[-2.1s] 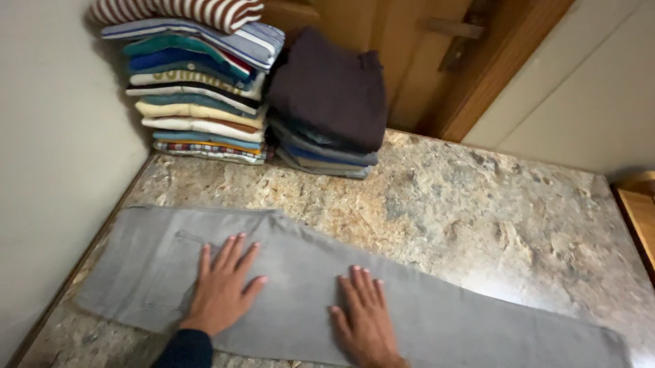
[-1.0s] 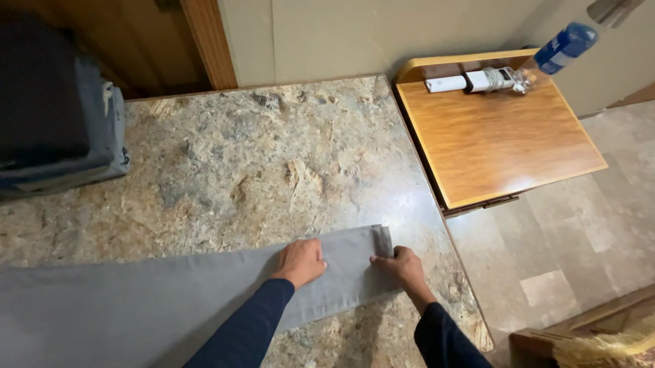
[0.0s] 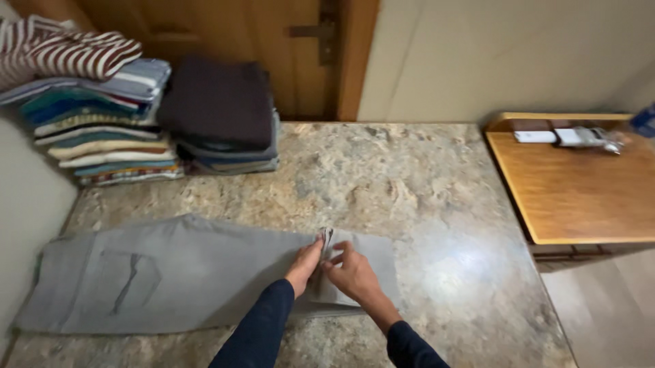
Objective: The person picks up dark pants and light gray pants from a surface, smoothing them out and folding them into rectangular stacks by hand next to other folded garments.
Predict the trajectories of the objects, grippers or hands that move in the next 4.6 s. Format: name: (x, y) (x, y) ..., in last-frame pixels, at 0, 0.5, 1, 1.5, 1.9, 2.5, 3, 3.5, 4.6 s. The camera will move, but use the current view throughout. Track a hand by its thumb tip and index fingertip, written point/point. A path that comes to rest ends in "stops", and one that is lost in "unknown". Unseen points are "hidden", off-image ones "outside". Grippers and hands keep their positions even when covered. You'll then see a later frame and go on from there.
light gray pants: (210, 276) (209, 263) (201, 262) (198, 260) (194, 270) (184, 268) (168, 266) (175, 266) (167, 255)
left hand: (320, 241)/(328, 256) (311, 262)/(305, 258) (310, 259)/(309, 237) (310, 258)/(303, 232) (311, 266)/(305, 239) (238, 250)/(240, 256) (204, 254)/(193, 250) (227, 251)/(224, 228) (224, 241)/(218, 217)
right hand: (328, 263)/(340, 248) (353, 255)/(355, 241) (313, 265)/(315, 240) (354, 254)/(376, 234) (354, 243)/(352, 244) (237, 235)/(259, 225) (224, 257)/(230, 244) (238, 253)/(241, 232) (273, 241)/(288, 221)

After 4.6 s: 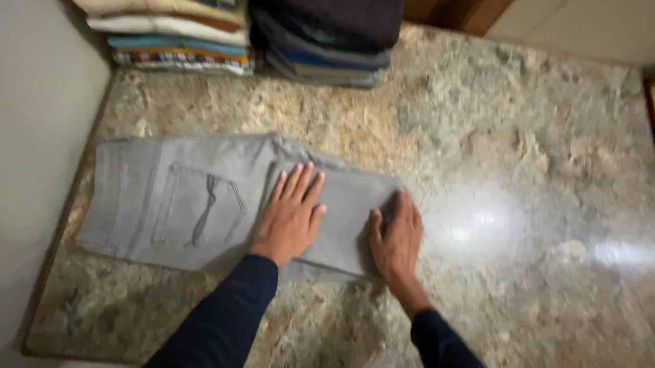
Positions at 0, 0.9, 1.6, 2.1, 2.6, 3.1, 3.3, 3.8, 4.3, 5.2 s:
light gray pants: (248, 206) (271, 240) (284, 229) (276, 210) (229, 207) (251, 179) (260, 172) (260, 163) (284, 168) (309, 167)
left hand: (323, 206)/(319, 172) (352, 230)/(357, 212) (233, 203)/(239, 229) (239, 193)/(242, 198) (258, 118)/(243, 124) (189, 246)/(199, 209) (199, 226)/(205, 223) (236, 181)/(242, 160) (226, 164)/(227, 165) (285, 169)/(277, 164)
right hand: (378, 217)/(399, 194) (358, 203)/(367, 192) (243, 217)/(258, 198) (218, 277)/(225, 215) (308, 159)/(318, 146) (262, 186)/(245, 160) (231, 188)/(211, 178) (273, 175)/(263, 159) (250, 184)/(276, 150) (336, 191)/(349, 193)

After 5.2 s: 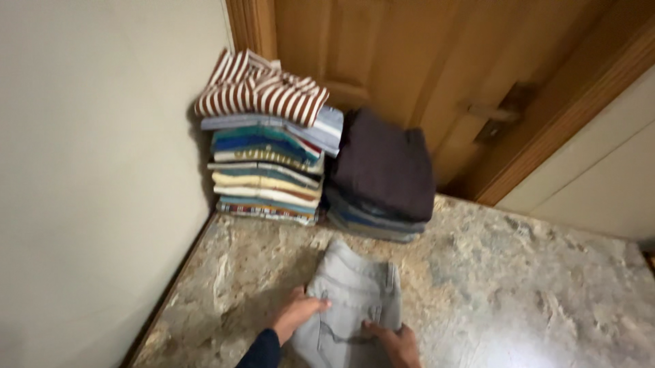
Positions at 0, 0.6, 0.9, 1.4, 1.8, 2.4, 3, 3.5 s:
light gray pants: (353, 305) (415, 187) (392, 170) (411, 156) hidden hidden hidden hidden
left hand: (329, 303)/(319, 295) (384, 173)/(358, 151) (359, 160)/(352, 139) (544, 139)/(533, 114) outside outside unknown
right hand: (371, 326)/(381, 326) (445, 211)/(449, 208) (420, 191)/(434, 181) (554, 172)/(568, 156) outside outside unknown

